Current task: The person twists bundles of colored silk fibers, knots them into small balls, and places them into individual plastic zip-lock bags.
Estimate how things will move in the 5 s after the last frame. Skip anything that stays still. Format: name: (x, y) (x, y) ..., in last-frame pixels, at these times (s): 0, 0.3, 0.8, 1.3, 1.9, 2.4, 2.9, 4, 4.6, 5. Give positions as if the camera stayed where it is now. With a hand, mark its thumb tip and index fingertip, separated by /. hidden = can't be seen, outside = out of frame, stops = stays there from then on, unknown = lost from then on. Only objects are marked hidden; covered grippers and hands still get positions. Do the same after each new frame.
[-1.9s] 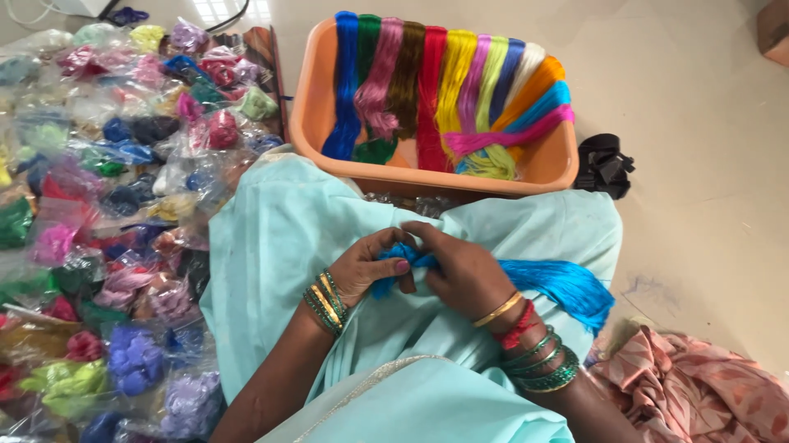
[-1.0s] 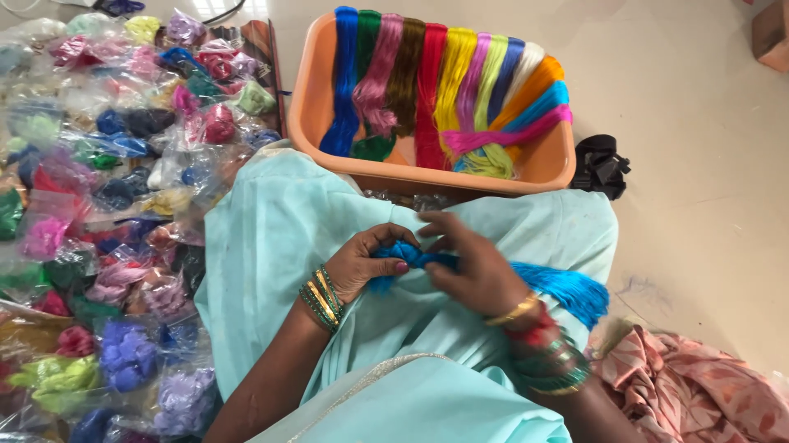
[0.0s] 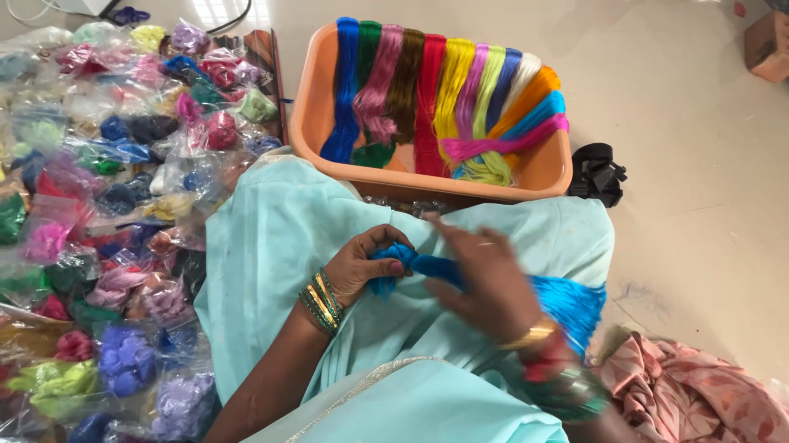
turquoise-blue silk fiber bundle: (538, 293) (485, 253) (497, 277) (472, 266) (490, 284) (499, 255) (492, 275) (541, 284) (517, 280) (529, 279)
right hand: (452, 282)/(446, 223) (526, 261)/(501, 228) (627, 293)/(624, 247) (496, 276)/(471, 251) (546, 270)/(551, 228) (581, 266)/(565, 235) (555, 273)/(551, 233) (453, 279)/(449, 227) (660, 311)/(641, 288) (442, 280)/(444, 231)

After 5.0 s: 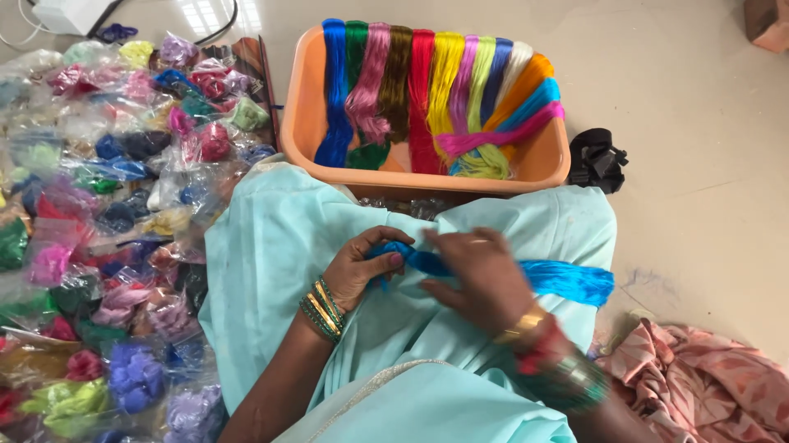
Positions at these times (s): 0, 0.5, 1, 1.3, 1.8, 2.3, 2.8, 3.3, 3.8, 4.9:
turquoise-blue silk fiber bundle: (524, 274) (505, 257) (469, 270) (477, 260) (490, 277) (462, 245) (490, 270) (494, 255) (496, 279) (526, 280)
left hand: (401, 259)/(408, 242) (397, 264)/(400, 247) (407, 273)/(408, 250) (401, 275)/(403, 253) (398, 265)/(404, 245) (391, 261)/(384, 250) (399, 266)/(395, 251) (401, 271)/(397, 255) (412, 285)/(410, 261) (410, 287)/(410, 260)
right hand: (435, 280)/(434, 230) (633, 263)/(612, 235) (478, 265)/(465, 217) (499, 272)/(475, 246) (587, 272)/(578, 237) (516, 253)/(488, 228) (618, 273)/(609, 236) (548, 263)/(529, 232) (536, 267)/(528, 224) (439, 286)/(427, 226)

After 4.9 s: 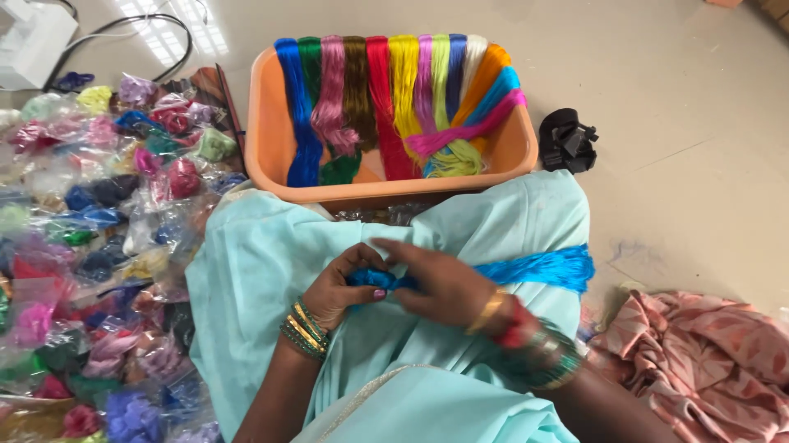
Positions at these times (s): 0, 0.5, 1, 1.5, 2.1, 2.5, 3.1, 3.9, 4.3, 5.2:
turquoise-blue silk fiber bundle: (493, 272) (488, 268) (484, 265) (489, 276) (453, 248) (462, 269) (465, 248) (442, 251) (473, 275) (473, 271)
left hand: (384, 295)/(380, 268) (371, 288)/(368, 266) (373, 290)/(365, 261) (379, 295)/(377, 268) (363, 280)/(360, 256) (370, 277)/(368, 256) (363, 280)/(361, 258) (365, 276)/(364, 256) (380, 289)/(381, 269) (373, 290)/(372, 266)
right hand: (408, 291)/(388, 234) (622, 267)/(600, 251) (408, 267)/(386, 222) (608, 280)/(585, 257) (508, 252)/(475, 222) (625, 272)/(616, 237) (546, 241)/(524, 208) (470, 250)/(446, 230) (641, 265)/(621, 230) (609, 269)/(596, 231)

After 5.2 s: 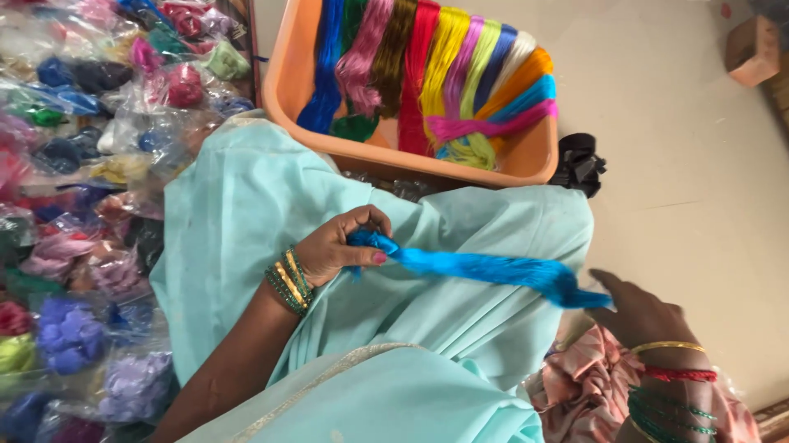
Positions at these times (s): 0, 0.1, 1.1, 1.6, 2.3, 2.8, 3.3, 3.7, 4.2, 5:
turquoise-blue silk fiber bundle: (481, 267) (475, 262) (476, 256) (531, 264) (499, 278) (450, 246) (461, 261) (449, 264) (453, 281) (432, 285)
left hand: (383, 260)/(386, 236) (382, 256)/(385, 233) (385, 252)/(394, 219) (530, 293)/(517, 281) (495, 277)/(503, 287) (459, 249)/(468, 267) (464, 274)/(473, 289) (463, 283)/(469, 262) (469, 306)/(472, 251) (441, 318)/(420, 259)
right hand: (605, 298)/(602, 259) (588, 273)/(598, 226) (575, 282)/(569, 271) (611, 267)/(604, 242) (517, 314)/(515, 304) (504, 257)/(505, 224) (474, 294)/(475, 281) (481, 301)/(480, 282) (477, 307)/(476, 282) (451, 324)/(434, 283)

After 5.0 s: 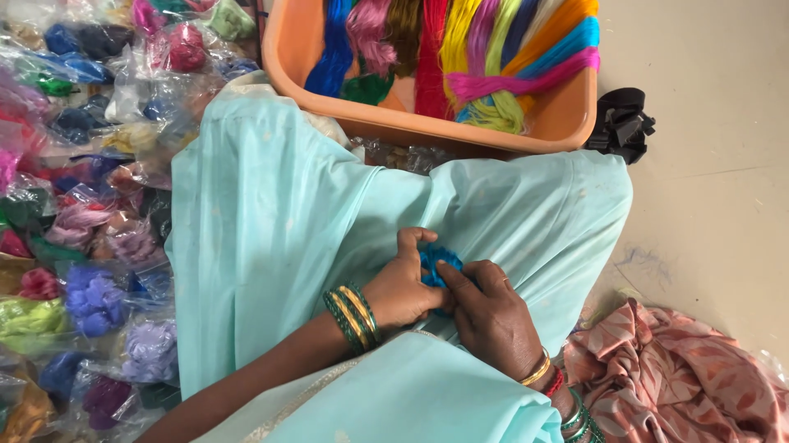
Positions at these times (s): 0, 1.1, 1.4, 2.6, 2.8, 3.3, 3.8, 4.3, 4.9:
turquoise-blue silk fiber bundle: (439, 263) (456, 265) (453, 268) (455, 265) (453, 265) (445, 256) (470, 252) (525, 256) (507, 231)
left hand: (448, 298)/(428, 235) (452, 265)/(447, 266) (453, 268)/(444, 258) (451, 258)/(454, 242) (447, 255)/(454, 247) (442, 255)/(449, 247) (449, 269)/(437, 258) (452, 264)/(447, 233) (474, 234)/(453, 210)
right hand: (458, 306)/(439, 263) (473, 277)/(471, 252) (473, 282)/(459, 249) (473, 276)/(482, 254) (470, 271)/(477, 253) (461, 273)/(461, 249) (514, 266)/(507, 247) (606, 272)/(602, 255) (547, 257)/(542, 235)

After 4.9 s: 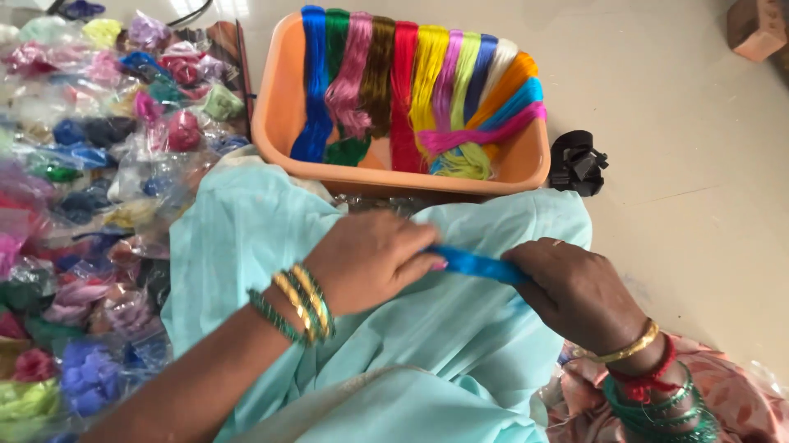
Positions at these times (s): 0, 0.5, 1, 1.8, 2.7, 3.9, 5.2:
turquoise-blue silk fiber bundle: (475, 265) (397, 270) (395, 263) (454, 287) (416, 303) (481, 277) (477, 278)
small clear zip-lock bag: hidden hidden hidden hidden hidden (403, 243) (362, 179)
left hand: (444, 269)/(424, 250) (382, 254)/(392, 274) (345, 208)/(373, 216) (455, 261)/(464, 278) (379, 201)/(377, 197) (389, 241)/(380, 243) (352, 178)/(349, 168)
right hand: (516, 284)/(508, 265) (436, 321)/(442, 297) (419, 314)/(413, 289) (433, 306)/(443, 259) (416, 319)/(404, 298) (475, 259)/(471, 254) (472, 269)/(469, 259)

